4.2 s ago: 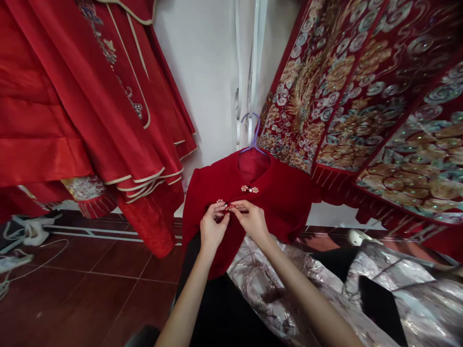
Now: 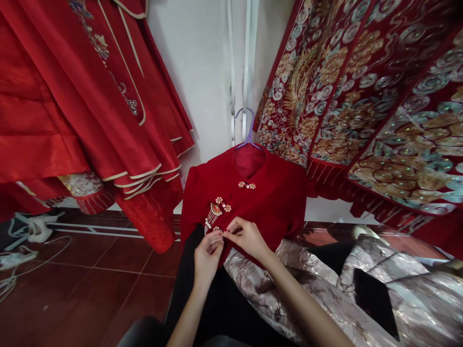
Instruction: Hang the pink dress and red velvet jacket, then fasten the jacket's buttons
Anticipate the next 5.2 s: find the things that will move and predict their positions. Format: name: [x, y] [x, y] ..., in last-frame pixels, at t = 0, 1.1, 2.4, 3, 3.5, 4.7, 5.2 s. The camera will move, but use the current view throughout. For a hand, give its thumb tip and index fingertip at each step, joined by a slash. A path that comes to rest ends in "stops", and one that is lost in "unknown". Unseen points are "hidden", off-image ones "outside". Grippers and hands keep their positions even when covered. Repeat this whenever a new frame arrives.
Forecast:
left hand: [223, 241]/[220, 232] [221, 234]/[221, 231] [221, 234]/[223, 234] [222, 234]/[222, 233] [222, 231]/[221, 231] [242, 194]/[243, 188] [252, 190]/[250, 188]
right hand: [225, 233]/[227, 231] [226, 232]/[226, 234] [228, 236]/[231, 237] [227, 233]/[229, 237] [229, 236]/[233, 238] [243, 248]/[247, 247] [261, 234]/[256, 223]

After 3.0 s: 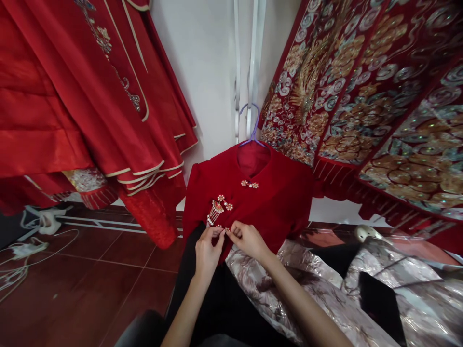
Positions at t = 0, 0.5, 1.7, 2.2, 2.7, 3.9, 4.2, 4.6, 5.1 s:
red velvet jacket: [249, 199] [249, 198] [252, 202] [253, 201] [252, 202] [310, 237] [294, 249] stops
pink brocade dress: [282, 289] [282, 289] [282, 289] [282, 289] [282, 289] [266, 265] stops
left hand: [223, 233]/[224, 232] [224, 230]/[223, 229] [245, 193]/[246, 186] [255, 189]/[253, 187] [255, 179]/[254, 178] unknown
right hand: [229, 232]/[231, 236] [231, 235]/[235, 238] [245, 248]/[249, 247] [264, 234]/[259, 223] [265, 172]/[262, 158] [294, 168]/[293, 173] [302, 169]/[298, 168] [314, 191]/[313, 191] [302, 196]/[302, 195]

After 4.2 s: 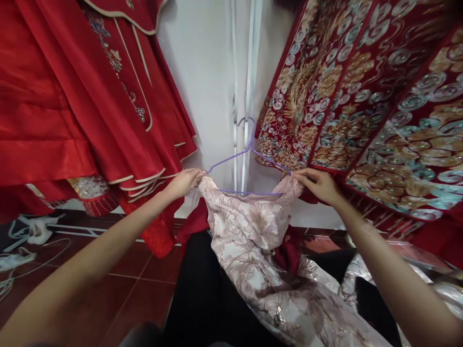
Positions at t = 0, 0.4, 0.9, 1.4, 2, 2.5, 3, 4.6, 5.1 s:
left hand: [203, 176]/[204, 180] [194, 190]/[198, 189] [217, 178]/[222, 181] [216, 176]/[219, 178] [219, 178]/[220, 182] [194, 184]/[193, 184] [194, 184]/[194, 182] unknown
right hand: [296, 176]/[292, 175] [307, 197]/[306, 196] [296, 201]/[297, 200] [327, 199]/[326, 198] [291, 173]/[288, 172] [289, 169]/[288, 172] [289, 168]/[288, 171] unknown

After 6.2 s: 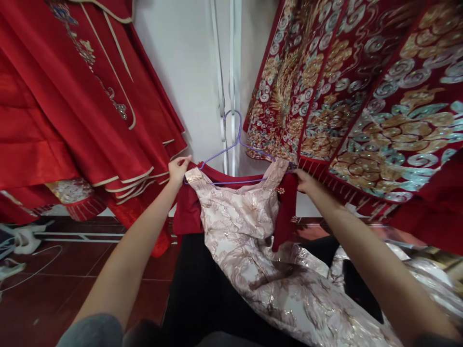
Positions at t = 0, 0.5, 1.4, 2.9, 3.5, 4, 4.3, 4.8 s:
red velvet jacket: [285, 207] [247, 177] [238, 180] [235, 202] stops
left hand: [191, 156]/[190, 158] [179, 141]/[179, 143] [222, 183]/[216, 191] [226, 195]/[226, 189] [227, 196]/[228, 191] [232, 196]/[233, 195] [232, 196]/[234, 195] [234, 198]/[237, 193]

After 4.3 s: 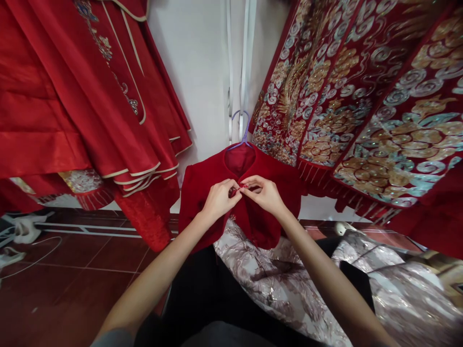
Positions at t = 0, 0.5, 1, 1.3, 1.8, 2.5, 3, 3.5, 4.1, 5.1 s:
left hand: [238, 193]/[240, 192] [240, 195]/[243, 190] [226, 192]/[234, 192] [226, 198]/[231, 198] [217, 208]/[213, 202] [218, 206]/[217, 199] [219, 205]/[218, 199] [219, 203]/[218, 199] [217, 203]/[218, 200] [214, 234]/[211, 226]
right hand: [241, 190]/[242, 184] [243, 193]/[247, 181] [260, 205]/[260, 199] [244, 211]/[247, 204] [237, 231]/[234, 220] [224, 203]/[222, 198] [224, 201]/[221, 197] [224, 200]/[222, 197] [223, 201]/[220, 198] [239, 230]/[238, 225]

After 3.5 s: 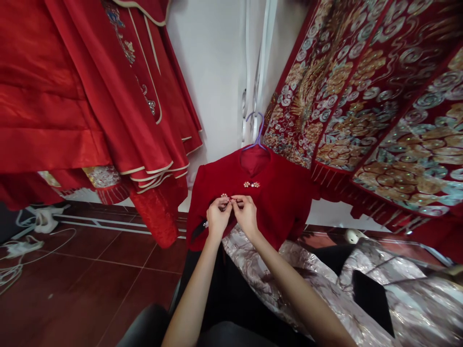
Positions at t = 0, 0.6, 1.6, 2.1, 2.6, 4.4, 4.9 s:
left hand: [230, 203]/[229, 199] [227, 204]/[229, 200] [223, 234]/[221, 226] [226, 233]/[223, 227] [224, 231]/[223, 227] [201, 231]/[199, 227] [200, 231]/[198, 228]
right hand: [235, 201]/[232, 198] [234, 201]/[231, 199] [248, 232]/[247, 226] [241, 234]/[241, 230] [227, 227]/[228, 226] unknown

